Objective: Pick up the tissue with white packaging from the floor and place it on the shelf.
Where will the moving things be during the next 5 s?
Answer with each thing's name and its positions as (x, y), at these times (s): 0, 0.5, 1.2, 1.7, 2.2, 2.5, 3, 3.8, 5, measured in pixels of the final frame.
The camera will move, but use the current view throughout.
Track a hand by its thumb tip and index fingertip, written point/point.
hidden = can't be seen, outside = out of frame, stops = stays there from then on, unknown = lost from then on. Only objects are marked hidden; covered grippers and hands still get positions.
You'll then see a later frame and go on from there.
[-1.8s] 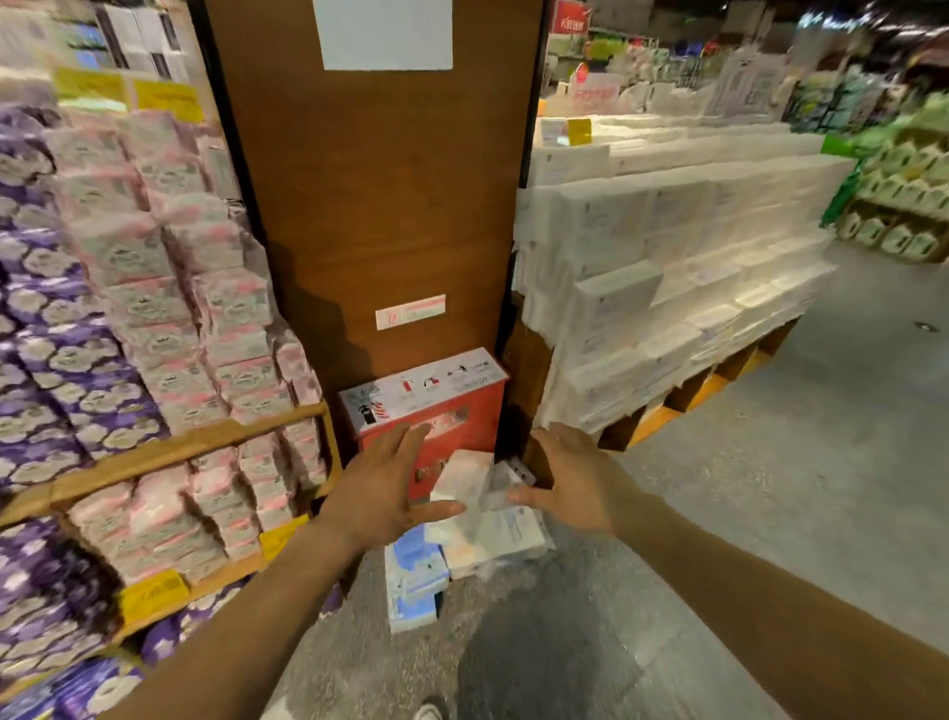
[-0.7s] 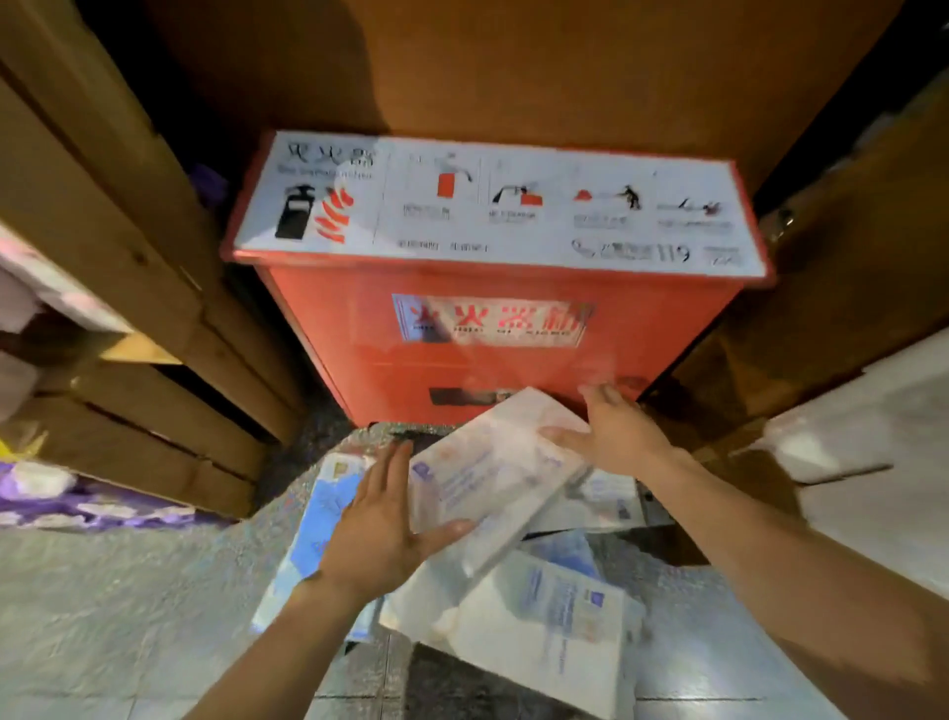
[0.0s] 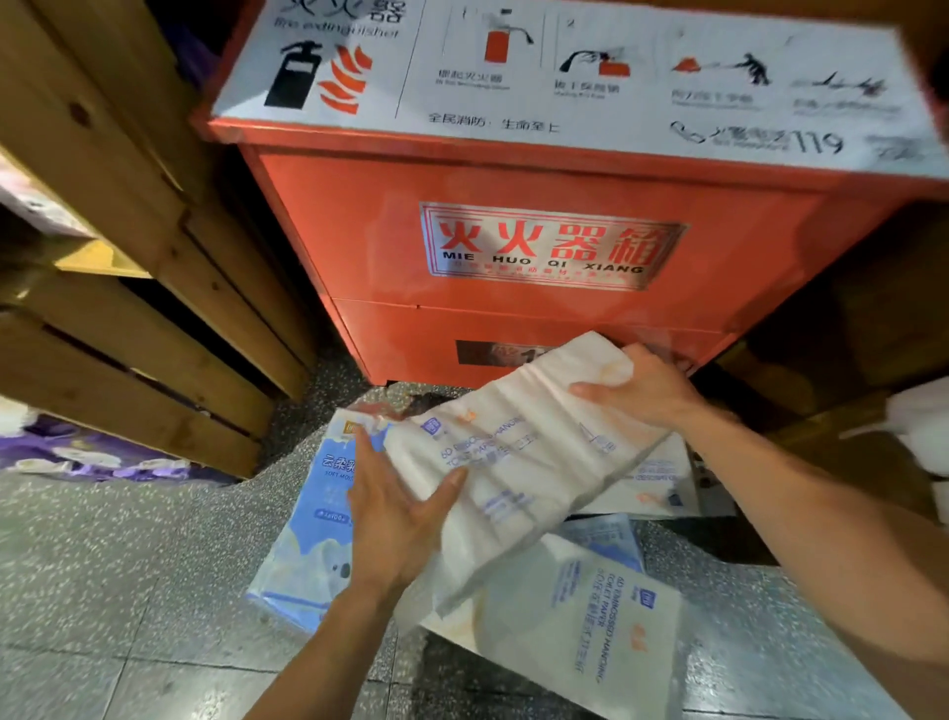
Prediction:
white toilet paper pack: (519, 448) (492, 494) hidden hidden hidden hidden hidden hidden hidden
left hand: (462, 465)/(363, 421) (348, 491)/(311, 431) unknown
right hand: (565, 386)/(611, 365) (578, 430)/(656, 382) unknown

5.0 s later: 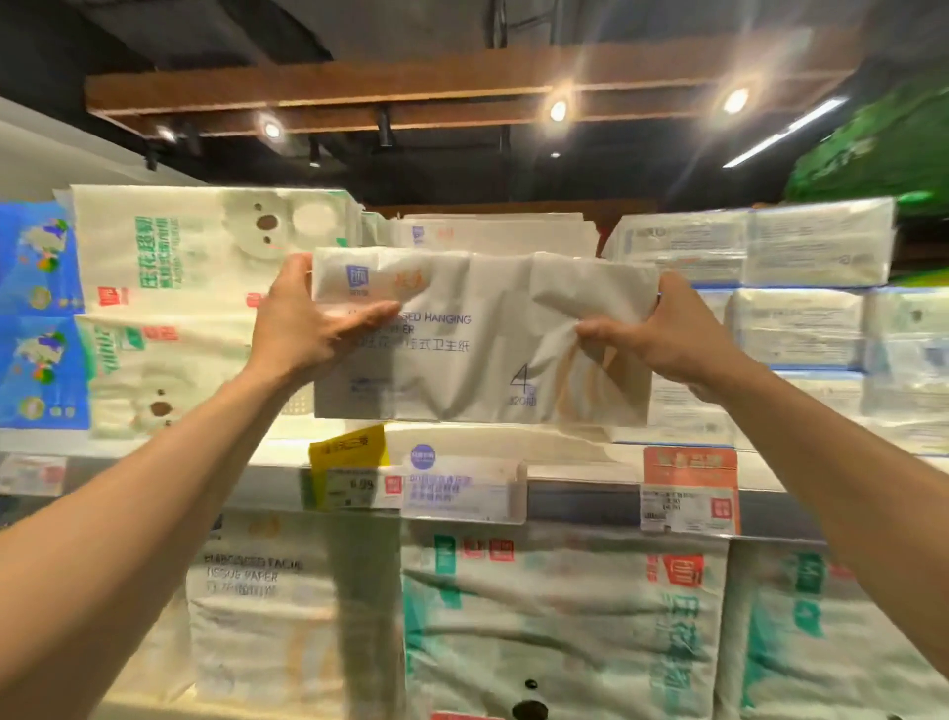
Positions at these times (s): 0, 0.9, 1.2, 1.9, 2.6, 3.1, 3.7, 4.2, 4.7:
white toilet paper pack: (483, 338) (495, 380) (507, 378) (507, 378) hidden hidden hidden hidden hidden
left hand: (402, 305)/(346, 275) (424, 405)/(421, 314) (427, 391)/(430, 290) unknown
right hand: (571, 323)/(606, 280) (545, 378)/(612, 313) (548, 383)/(614, 319) unknown

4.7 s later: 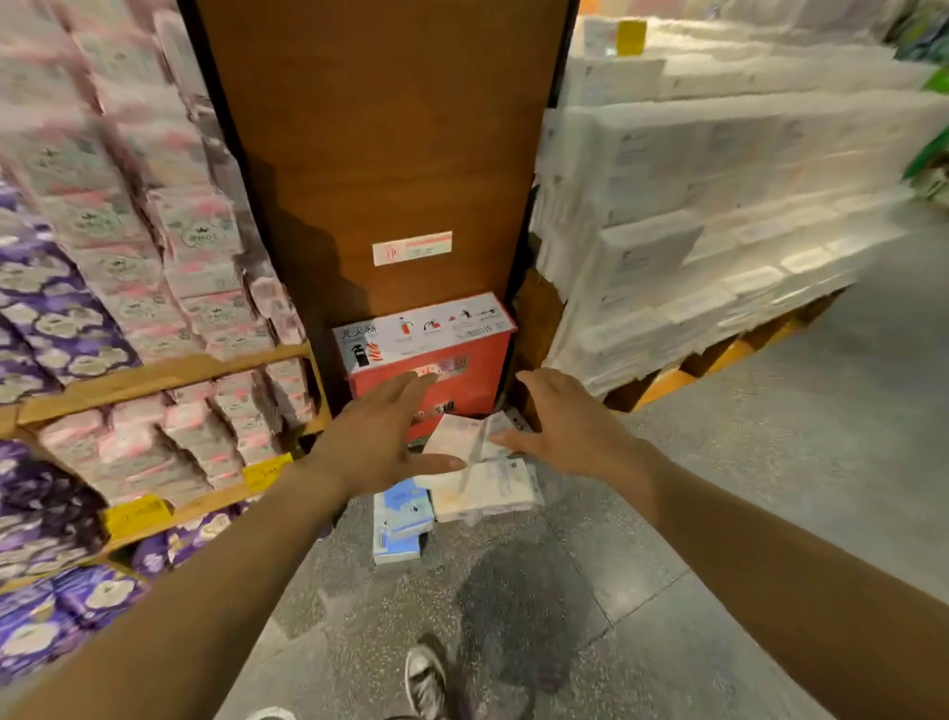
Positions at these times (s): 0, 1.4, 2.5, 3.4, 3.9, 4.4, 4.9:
white toilet paper pack: (452, 445) (448, 458) (452, 422) outside hidden hidden hidden
left hand: (458, 463)/(432, 370) (450, 450)/(410, 454) (421, 422)/(407, 429) unknown
right hand: (493, 431)/(520, 367) (451, 437)/(457, 419) (472, 384)/(464, 379) (164, 681)/(101, 634) unknown

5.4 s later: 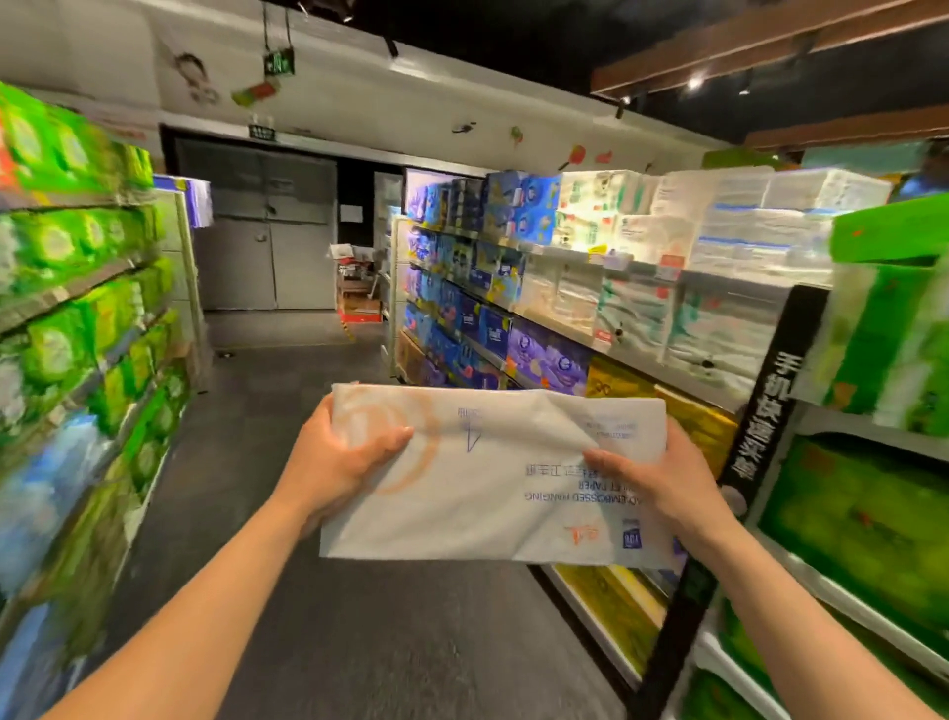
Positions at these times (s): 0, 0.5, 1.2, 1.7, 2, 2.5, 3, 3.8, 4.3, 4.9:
white toilet paper pack: (497, 475) (510, 325) (557, 270) (657, 204) (679, 193) (698, 186) (703, 196) (718, 193) (718, 193) hidden
left hand: (411, 436)/(367, 389) (472, 278)/(455, 273) (521, 239)/(514, 236) (591, 189)/(587, 186) (617, 181)/(612, 178) (640, 182)/(628, 167) (643, 199)/(645, 171) (597, 236)/(618, 212) (566, 273)/(612, 258) (547, 400)/(630, 419)
right hand: (584, 459)/(612, 427) (547, 305)/(563, 299) (559, 246)/(585, 245) (627, 193)/(642, 190) (657, 184)/(672, 180) (684, 178)/(690, 174) (687, 190)/(716, 180) (618, 230)/(644, 210) (586, 276)/(614, 260) (531, 437)/(547, 452)

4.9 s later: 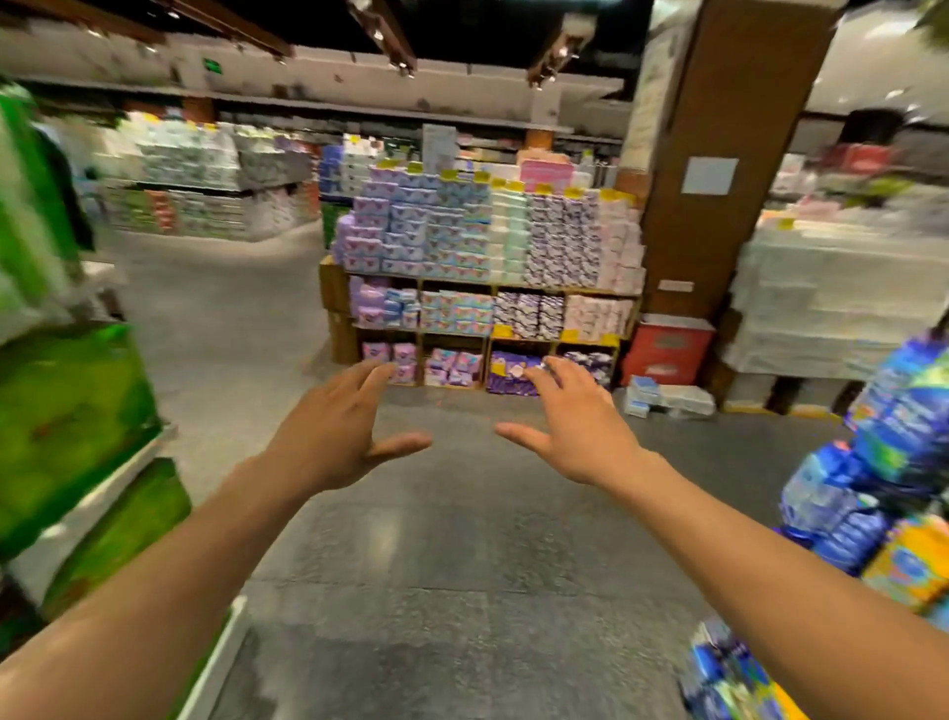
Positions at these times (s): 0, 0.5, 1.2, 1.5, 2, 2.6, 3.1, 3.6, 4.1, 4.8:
white toilet paper pack with sideways print: (684, 396) (684, 396) (684, 396) (684, 396) (684, 396) (684, 396) (684, 396) (685, 398) (689, 387) (704, 294)
left hand: (433, 437)/(394, 361) (546, 319)/(540, 289) (661, 285)/(658, 273) (674, 280)/(674, 270) (710, 279)/(705, 283) (714, 290)/(703, 296) (697, 344)/(681, 350) (671, 391)/(654, 386) (678, 381)/(661, 381) (690, 288)/(674, 294)
right hand: (496, 423)/(526, 365) (590, 331)/(619, 321) (683, 291)/(703, 288) (689, 281)/(709, 285) (730, 289)/(743, 292) (731, 298)/(740, 300) (716, 353)/(723, 355) (698, 394)/(708, 400) (702, 385)/(710, 383) (717, 292)/(719, 290)

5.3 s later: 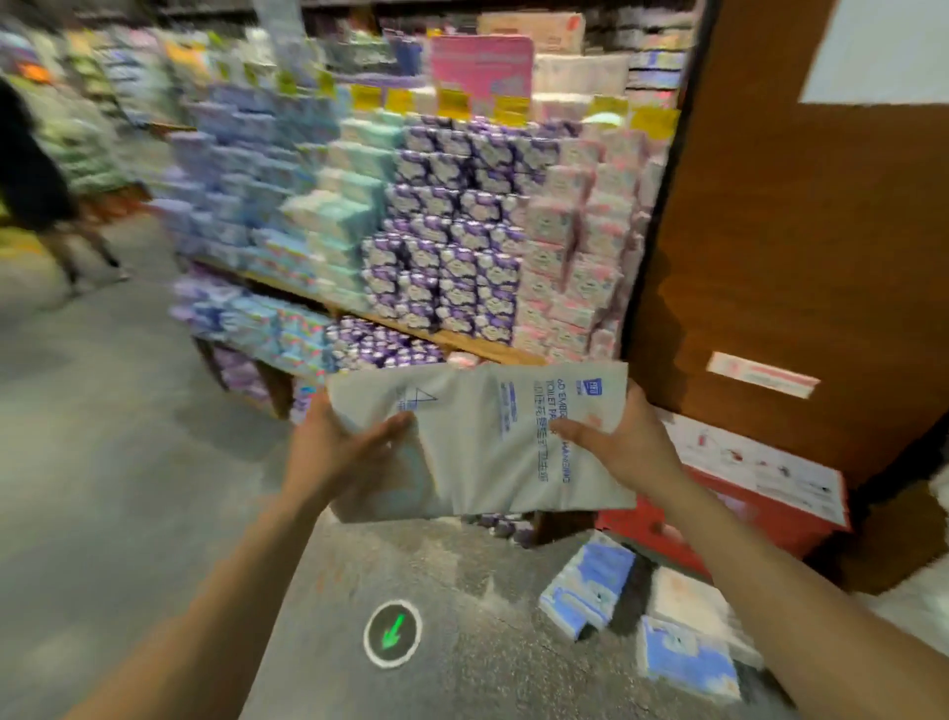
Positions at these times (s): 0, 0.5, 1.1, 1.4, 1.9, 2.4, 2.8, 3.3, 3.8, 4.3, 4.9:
white toilet paper pack with sideways print: (480, 441) outside hidden hidden hidden hidden hidden hidden hidden hidden hidden
left hand: (411, 413)/(374, 391) outside unknown
right hand: (547, 429)/(580, 393) outside outside unknown

